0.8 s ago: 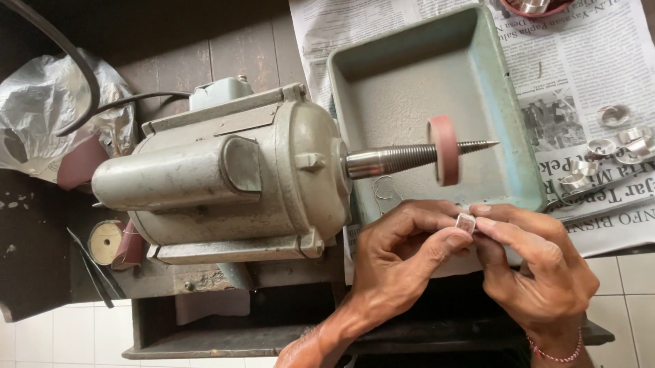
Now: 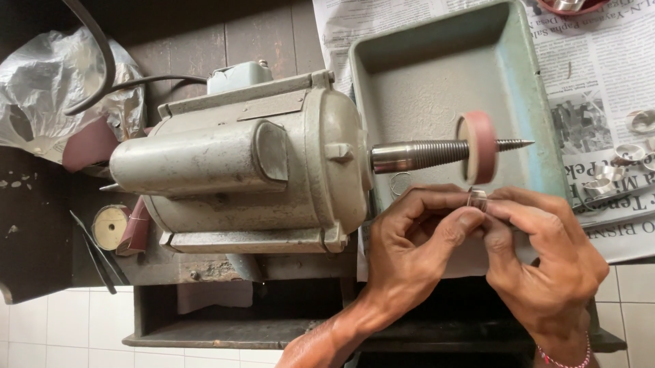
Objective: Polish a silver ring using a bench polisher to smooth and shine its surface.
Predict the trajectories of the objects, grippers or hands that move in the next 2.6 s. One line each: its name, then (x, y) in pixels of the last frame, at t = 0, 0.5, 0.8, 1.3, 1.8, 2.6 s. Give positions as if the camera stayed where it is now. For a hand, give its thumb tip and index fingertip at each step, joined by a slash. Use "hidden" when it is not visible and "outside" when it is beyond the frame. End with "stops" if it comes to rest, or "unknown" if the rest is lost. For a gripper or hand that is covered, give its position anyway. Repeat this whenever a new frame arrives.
left hand: (474, 215)/(470, 201) (468, 201)/(470, 203) (468, 202)/(468, 204) (464, 204)/(466, 208) (462, 209)/(463, 206) (464, 204)/(463, 206)
right hand: (497, 207)/(492, 204) (490, 195)/(489, 197) stops

